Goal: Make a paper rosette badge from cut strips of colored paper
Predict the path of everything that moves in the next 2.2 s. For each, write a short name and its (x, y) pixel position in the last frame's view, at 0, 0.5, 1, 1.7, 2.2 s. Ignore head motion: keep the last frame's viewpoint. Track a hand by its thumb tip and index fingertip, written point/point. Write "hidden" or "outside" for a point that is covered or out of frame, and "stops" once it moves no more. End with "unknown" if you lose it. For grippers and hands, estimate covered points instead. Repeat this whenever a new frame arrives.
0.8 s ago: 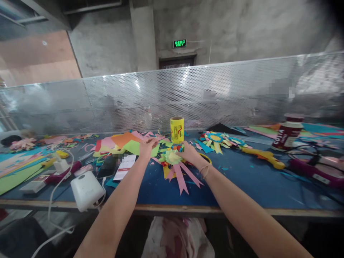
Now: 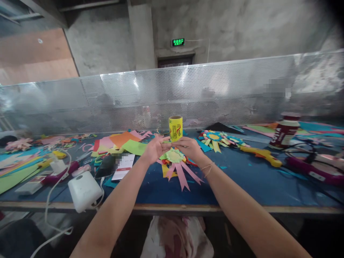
left hand: (157, 133)/(171, 137) (157, 133)/(173, 138) (155, 132)/(173, 136) (162, 141)/(160, 139) (157, 144)/(158, 143)
right hand: (175, 145)/(171, 145) (176, 146)/(172, 147) (176, 142)/(173, 144) (188, 134)/(188, 139) (189, 140)/(190, 143)

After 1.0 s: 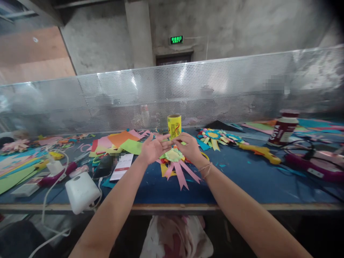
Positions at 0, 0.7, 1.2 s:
left hand: (153, 131)/(171, 135) (160, 140)/(158, 138) (156, 144)/(157, 142)
right hand: (175, 141)/(172, 143) (187, 133)/(187, 138) (188, 139)/(189, 142)

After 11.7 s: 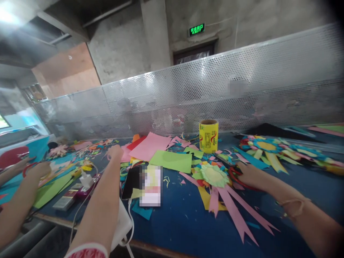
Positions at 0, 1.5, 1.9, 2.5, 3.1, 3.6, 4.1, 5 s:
red paper sheet: (134, 143) (125, 129) (147, 130) (211, 136) (171, 123) (177, 125) (178, 125) (171, 122)
red-handled scissors: hidden (233, 173) (243, 157) (267, 152) (228, 164) (233, 163) stops
left hand: (122, 151)/(120, 151) (108, 129)/(111, 128) (130, 123)/(132, 124) (186, 140)/(186, 138) (174, 148)/(172, 145) (174, 149)/(173, 146) (174, 149)/(174, 147) (175, 147)/(171, 143)

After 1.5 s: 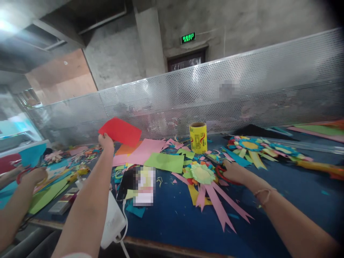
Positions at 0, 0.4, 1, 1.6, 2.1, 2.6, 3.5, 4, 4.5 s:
red paper sheet: (121, 133) (141, 134) (197, 138) (163, 126) (169, 128) (170, 128) (163, 125) (173, 127) (176, 131)
red-handled scissors: (221, 171) (228, 155) (242, 150) (215, 163) stops
left hand: (105, 133)/(107, 132) (125, 128)/(127, 128) (175, 142)/(176, 140) (166, 149)/(164, 146) (166, 150)/(165, 147) (166, 150)/(166, 148) (167, 149)/(164, 145) (171, 150)/(170, 147) (175, 153)/(174, 150)
right hand: (221, 169)/(222, 168) (224, 156)/(227, 156) (225, 150)/(231, 144) (211, 169)/(216, 160) (212, 167)/(217, 158) unknown

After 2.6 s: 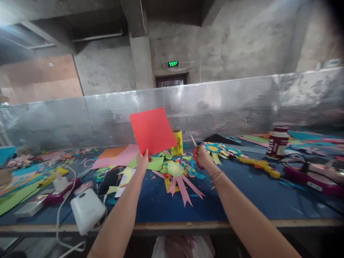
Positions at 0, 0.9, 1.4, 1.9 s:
left hand: (148, 149)/(148, 148) (148, 148)/(146, 145) (152, 150)/(151, 148) (155, 152)/(155, 150)

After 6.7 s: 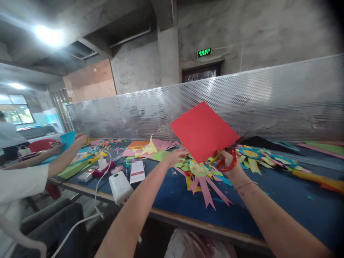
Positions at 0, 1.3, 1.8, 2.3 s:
red paper sheet: (204, 132) (175, 126) (179, 126) (180, 127)
red-handled scissors: (230, 156) (213, 159) stops
left hand: (185, 152)/(186, 153) (173, 145)/(171, 144) (172, 145)/(173, 146) (173, 146)/(174, 147)
right hand: (216, 150)/(219, 150) (203, 155)/(209, 157) stops

